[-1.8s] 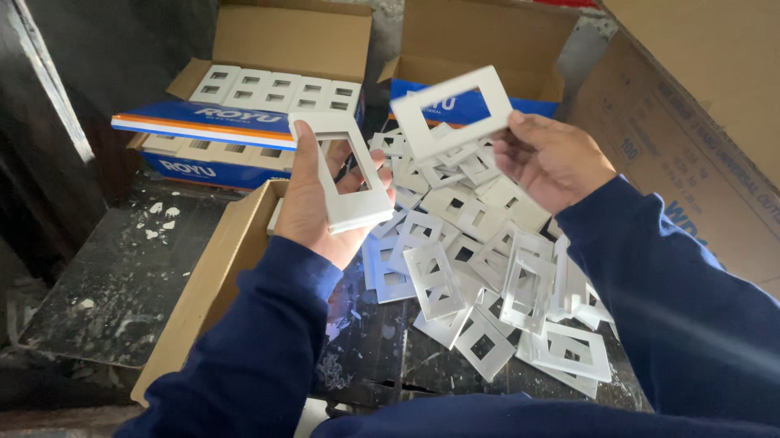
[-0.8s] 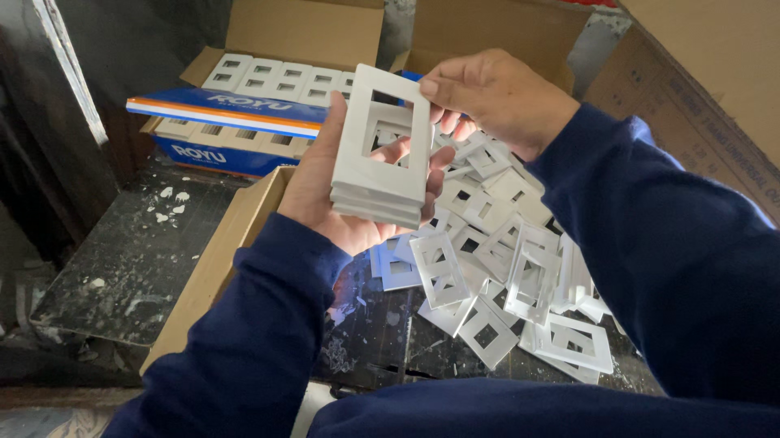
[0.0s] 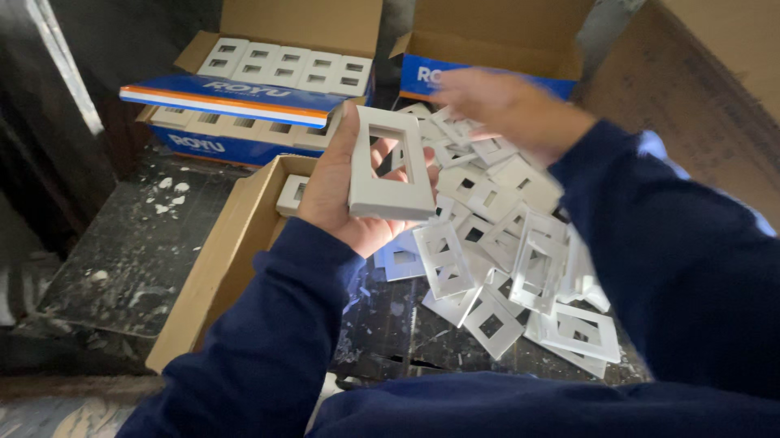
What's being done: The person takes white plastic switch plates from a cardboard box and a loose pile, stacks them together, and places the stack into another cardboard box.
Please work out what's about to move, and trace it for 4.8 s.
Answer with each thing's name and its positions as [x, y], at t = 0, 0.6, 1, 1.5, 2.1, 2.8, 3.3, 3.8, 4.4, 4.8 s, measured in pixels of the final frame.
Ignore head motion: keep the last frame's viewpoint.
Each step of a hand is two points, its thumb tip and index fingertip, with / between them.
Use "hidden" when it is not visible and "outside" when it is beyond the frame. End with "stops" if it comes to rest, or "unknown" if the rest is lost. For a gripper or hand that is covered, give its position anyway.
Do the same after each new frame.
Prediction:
stack of white switch plates: [390, 163] [377, 161] [370, 157] [374, 152] [386, 105] [468, 194] [424, 195] [343, 138] [295, 127] [277, 109]
white switch plate with large opening: [390, 156] [378, 157] [370, 153] [375, 148] [386, 101] [470, 192] [424, 191] [343, 132] hidden hidden
white switch plate with large opening: hidden hidden hidden hidden hidden hidden hidden [422, 70] [335, 66] [330, 72]
left hand: [341, 105]/[405, 124] [334, 112]/[389, 133] [333, 111]/[379, 128] [346, 108]/[382, 131] [350, 52]/[402, 74] [448, 143]/[484, 168] [390, 147]/[431, 161] [287, 90]/[341, 99] [224, 61]/[290, 48] [238, 54]/[300, 46]
right hand: [459, 111]/[449, 96] [525, 198]/[516, 195] [456, 230]/[454, 200] [460, 216]/[456, 186] [489, 181]/[474, 172] [476, 184]/[456, 200] [467, 213]/[466, 201] [457, 75]/[433, 68] [387, 18]/[349, 34] [381, 35]/[349, 43]

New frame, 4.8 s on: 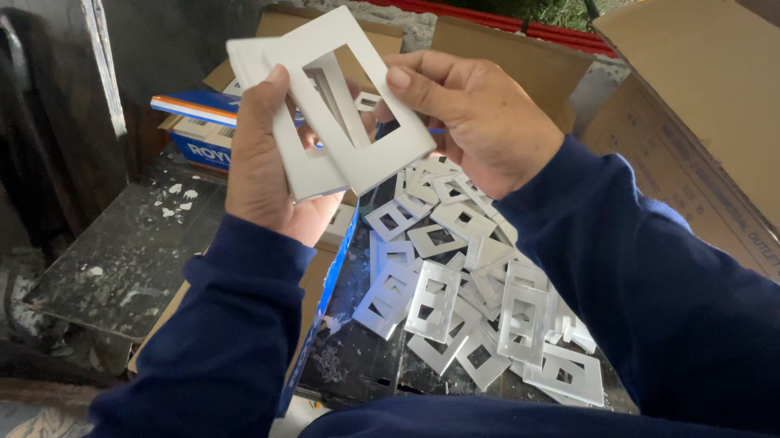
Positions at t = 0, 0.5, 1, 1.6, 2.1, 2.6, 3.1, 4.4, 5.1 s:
stack of white switch plates: [299, 124] [345, 165] [406, 167] [400, 139] [398, 133] [409, 158] [391, 199] [419, 179] [415, 187]
white switch plate with large opening: [350, 97] [408, 88] [409, 139] hidden hidden hidden hidden hidden hidden
left hand: [274, 73]/[325, 74] [312, 96]/[366, 122] [379, 94]/[427, 115] [351, 89]/[415, 87] [365, 98]/[416, 97] [361, 113]/[416, 121] [370, 156]/[390, 178] [398, 135]/[423, 152] [393, 140]/[418, 156]
right hand: [398, 71]/[368, 75] [427, 71]/[406, 38] [402, 124]/[380, 109] [416, 194]/[412, 130] [425, 208]/[415, 171] [418, 222]/[411, 185] [447, 187]/[442, 174] [517, 149]/[493, 159] [512, 161]/[486, 163]

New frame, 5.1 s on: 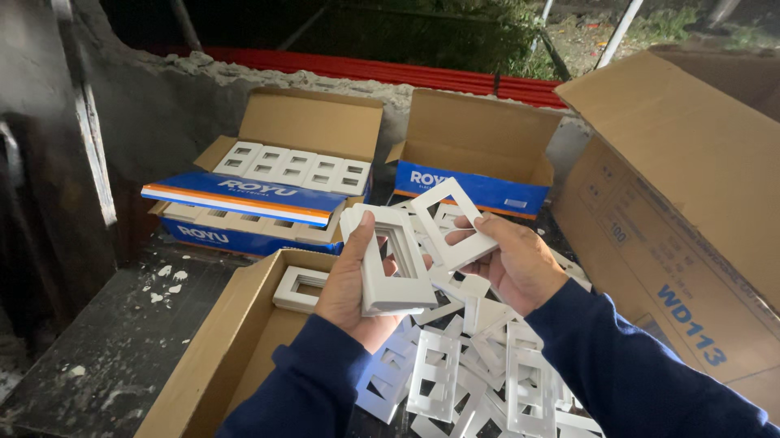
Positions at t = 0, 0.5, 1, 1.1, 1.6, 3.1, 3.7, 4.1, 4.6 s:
stack of white switch plates: [390, 258] [387, 263] [378, 285] [375, 286] [365, 289] [423, 225] [411, 206] [409, 217] [391, 258]
white switch plate with large opening: [452, 224] [438, 228] [413, 256] [408, 263] [399, 267] [427, 210] hidden hidden hidden
left hand: [364, 216]/[392, 225] [362, 217]/[397, 223] [358, 242]/[404, 238] [357, 244]/[402, 242] [348, 248]/[395, 245] [386, 156]/[425, 163] [369, 161]/[416, 162] [374, 178]/[430, 181] [374, 213]/[426, 217]
right hand: [485, 220]/[460, 223] [471, 227]/[450, 228] [439, 257]/[418, 248] [429, 262]/[409, 257] [417, 264]/[409, 258] [413, 184]/[393, 171] [429, 300]/[416, 247] [426, 312]/[418, 269] [405, 356]/[400, 293]

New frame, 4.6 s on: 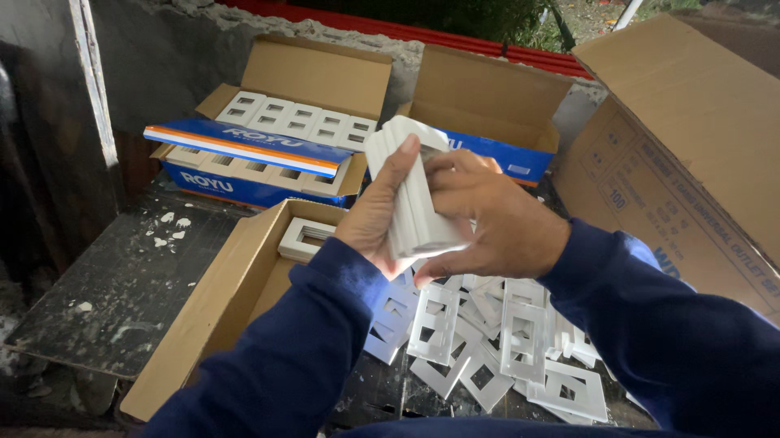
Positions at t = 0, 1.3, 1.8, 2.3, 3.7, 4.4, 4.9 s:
stack of white switch plates: [417, 189] [317, 217] [292, 214] [299, 229] [314, 241] stops
left hand: [405, 140]/[451, 155] [258, 203]/[319, 181] [249, 240]/[269, 244] [260, 237]/[277, 246] [295, 236]/[305, 239] [321, 240]/[320, 245] [340, 242]/[314, 239]
right hand: [426, 281]/[423, 224] [327, 248]/[335, 214] [304, 247]/[319, 203] [311, 252]/[318, 214] [357, 240]/[351, 229] [368, 256]/[366, 244] [456, 256]/[457, 248]

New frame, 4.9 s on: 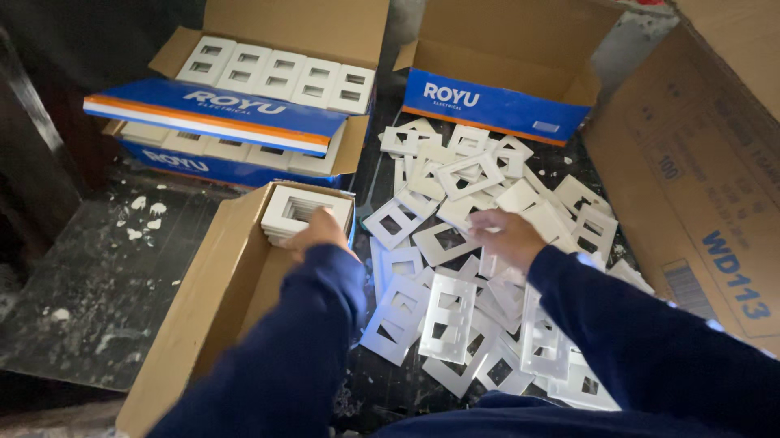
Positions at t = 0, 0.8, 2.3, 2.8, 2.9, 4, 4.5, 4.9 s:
stack of white switch plates: [307, 213] [331, 219] stops
white switch plate with large opening: hidden hidden [419, 272] [417, 258] [423, 255] [427, 257] [414, 266] [417, 265]
white switch plate with small opening: hidden hidden [535, 201] [520, 199] [532, 178] [581, 177] stops
white switch plate with small opening: hidden hidden hidden hidden hidden [522, 272] [537, 223] [514, 218]
left hand: [335, 217]/[304, 213] [418, 233]/[415, 222] [387, 222]/[425, 242] [396, 210]/[423, 235] [402, 208]/[427, 232] [409, 213]/[433, 234] [390, 220]/[418, 240] [396, 221]/[425, 240]
right hand: [471, 233]/[471, 220] [477, 237]/[471, 209] [518, 213]/[534, 188] [512, 190]/[515, 178] [521, 164]/[520, 165] [493, 271]/[492, 238] [518, 189]/[513, 183] [538, 190]/[530, 187]

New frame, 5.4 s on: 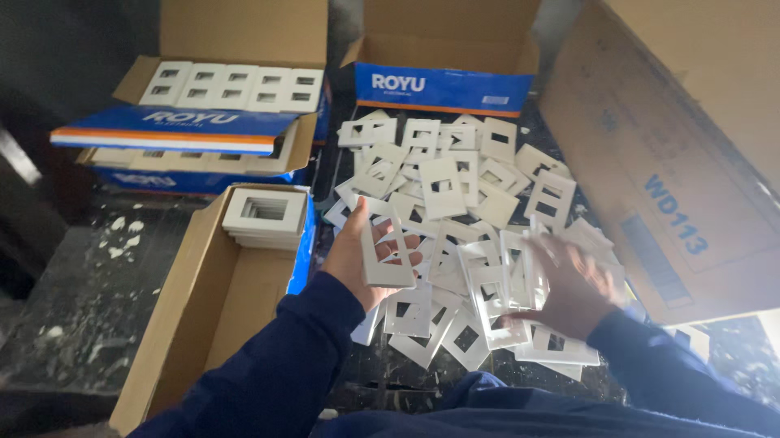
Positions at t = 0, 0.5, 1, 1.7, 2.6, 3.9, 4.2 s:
white switch plate with large opening: [385, 241] [389, 241] [377, 245] [315, 142] [205, 79] [346, 182] [375, 213]
white switch plate with large opening: hidden hidden hidden [470, 190] [368, 59] [366, 186] [383, 214]
left hand: [357, 201]/[394, 223] [364, 197]/[399, 222] [346, 208]/[385, 227] [230, 109]/[340, 103] [44, 38]/[242, 37] [329, 141]/[386, 148] [355, 175]/[392, 180]
right hand: [509, 313]/[531, 237] [499, 275]/[533, 231] [503, 200]/[501, 198] [464, 212]/[482, 197] [418, 90]/[404, 91] [379, 210]/[396, 201] [484, 176]/[485, 183]

